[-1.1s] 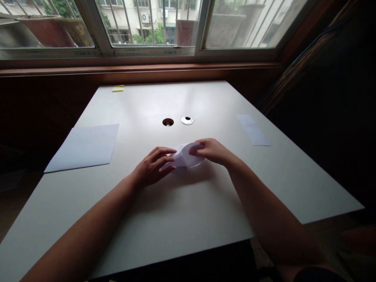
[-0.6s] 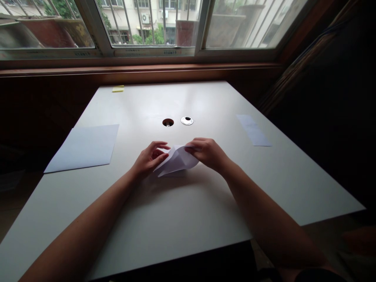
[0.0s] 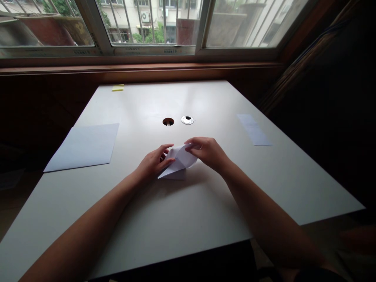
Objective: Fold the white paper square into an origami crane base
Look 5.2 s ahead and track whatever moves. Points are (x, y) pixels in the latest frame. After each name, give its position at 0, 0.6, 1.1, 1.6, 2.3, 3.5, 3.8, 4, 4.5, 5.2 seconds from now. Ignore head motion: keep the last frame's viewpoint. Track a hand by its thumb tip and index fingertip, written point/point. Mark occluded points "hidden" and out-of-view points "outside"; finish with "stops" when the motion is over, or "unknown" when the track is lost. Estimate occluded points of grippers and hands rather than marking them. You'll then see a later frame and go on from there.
left hand: (174, 160)/(173, 147) (171, 162)/(177, 145) (174, 168)/(175, 147) (171, 161)/(173, 145) (167, 162)/(175, 148) (164, 161)/(173, 156) (162, 158)/(170, 154) (162, 158)/(171, 154) (160, 162)/(176, 152) (172, 173)/(182, 162)
right hand: (189, 149)/(185, 147) (192, 146)/(188, 143) (186, 147)/(189, 133) (185, 144)/(189, 130) (191, 153)/(187, 144) (197, 157)/(200, 159) (196, 160)/(196, 159) (193, 158)/(194, 160) (194, 155)/(198, 157) (195, 151)/(198, 151)

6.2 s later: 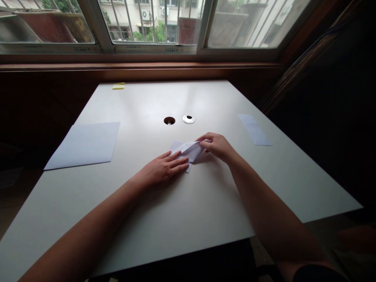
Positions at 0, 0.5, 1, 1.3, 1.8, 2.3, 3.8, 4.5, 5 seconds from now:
folded white origami paper: (187, 153) (188, 153) (189, 155) (188, 155) (184, 158) (178, 153) (176, 148) (174, 154) (175, 155)
left hand: (178, 173)/(189, 166) (178, 173)/(191, 167) (177, 175)/(188, 171) (179, 174)/(186, 170) (180, 172)/(173, 163) (174, 162)/(176, 142) (175, 158)/(176, 139) (171, 154)/(174, 150) (171, 154)/(174, 147)
right hand: (202, 144)/(196, 143) (203, 145)/(198, 144) (201, 140)/(195, 140) (197, 143)/(192, 143) (191, 147)/(186, 149) (191, 151)/(186, 151) (188, 151)/(183, 147) (182, 157)/(178, 152) (183, 154)/(182, 153)

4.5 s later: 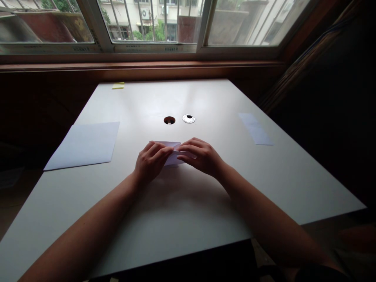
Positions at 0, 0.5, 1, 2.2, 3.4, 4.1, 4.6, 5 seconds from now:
left hand: (169, 154)/(173, 150) (169, 154)/(173, 148) (169, 153)/(169, 151) (168, 153)/(168, 153) (160, 145)/(160, 145) stops
right hand: (181, 157)/(177, 153) (182, 155)/(181, 154) (183, 154)/(181, 154) (185, 150)/(186, 152) (194, 148)/(188, 146) (193, 148)/(187, 146) (194, 148)/(187, 145) (188, 155)/(185, 144)

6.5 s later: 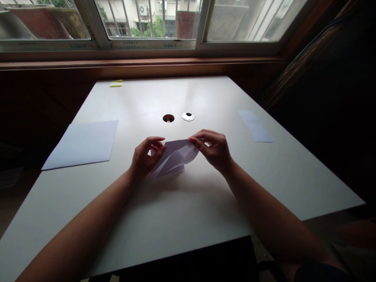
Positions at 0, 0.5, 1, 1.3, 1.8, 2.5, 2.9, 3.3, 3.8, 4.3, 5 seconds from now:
folded white origami paper: (175, 157) (182, 160) (184, 159) (186, 157) (186, 156) (180, 153) (181, 153) (179, 152) (178, 153) stops
left hand: (164, 150)/(164, 141) (171, 157)/(175, 145) (172, 162)/(179, 164) (177, 170)/(179, 166) (176, 164)/(182, 157) (164, 155)/(176, 148) (166, 158)/(177, 155) (174, 162)/(176, 150) (169, 155)/(175, 149) (170, 155)/(178, 148) (169, 155)/(179, 148)
right hand: (192, 141)/(190, 143) (194, 136)/(192, 136) (196, 136)/(192, 134) (198, 135)/(195, 132) (198, 131)/(194, 129) (193, 150)/(198, 149) (194, 149)/(195, 147) (191, 146)/(191, 145) (190, 141)/(189, 137) (185, 154)/(178, 154) (188, 154)/(182, 154)

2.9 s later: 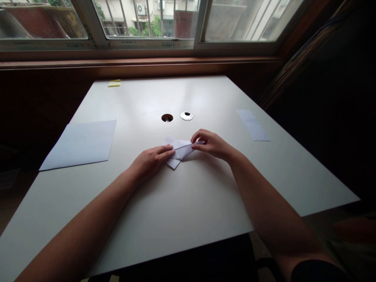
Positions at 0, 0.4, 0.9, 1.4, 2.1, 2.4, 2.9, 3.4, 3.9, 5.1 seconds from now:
folded white origami paper: (180, 151) (178, 150) (176, 152) (174, 154) (175, 152) (175, 152) (173, 151) (172, 148) (178, 144) (183, 148)
left hand: (165, 157)/(176, 153) (173, 160)/(175, 149) (168, 154)/(173, 147) (169, 153)/(177, 146) (168, 153)/(178, 146) (167, 154)/(176, 147) (164, 152)/(172, 145) (163, 153)/(170, 146) (168, 155)/(174, 147) (171, 169)/(183, 170)
right hand: (193, 148)/(194, 145) (189, 145)/(190, 143) (189, 139)/(187, 135) (184, 152)/(177, 152) (186, 152)/(181, 152) (191, 146)/(186, 145) (200, 138)/(196, 137) (205, 132)/(202, 132) (185, 148)/(189, 150) (189, 143)/(192, 143)

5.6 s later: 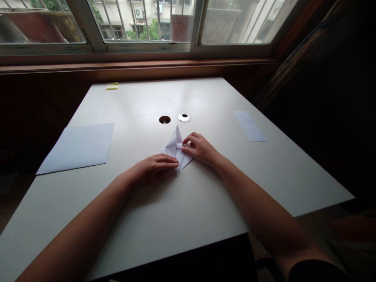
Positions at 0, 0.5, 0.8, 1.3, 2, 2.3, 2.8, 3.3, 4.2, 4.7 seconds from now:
folded white origami paper: (177, 151) (173, 150) (175, 156) (172, 154) (168, 153) (167, 152) (168, 152) (168, 153) (171, 153) (174, 153)
left hand: (169, 171)/(181, 167) (170, 172)/(182, 170) (169, 164)/(176, 158) (168, 160)/(170, 150) (165, 156)/(167, 144) (166, 158)/(166, 142) (167, 158)/(166, 145) (168, 160)/(168, 144) (167, 162)/(168, 156) (168, 167)/(168, 163)
right hand: (183, 149)/(184, 146) (182, 153)/(175, 145) (181, 155)/(173, 147) (181, 156)/(177, 150) (174, 169)/(170, 164) (171, 169)/(169, 166) (174, 165)/(169, 152) (173, 168)/(168, 151) (176, 160)/(173, 152) (174, 170)/(171, 164)

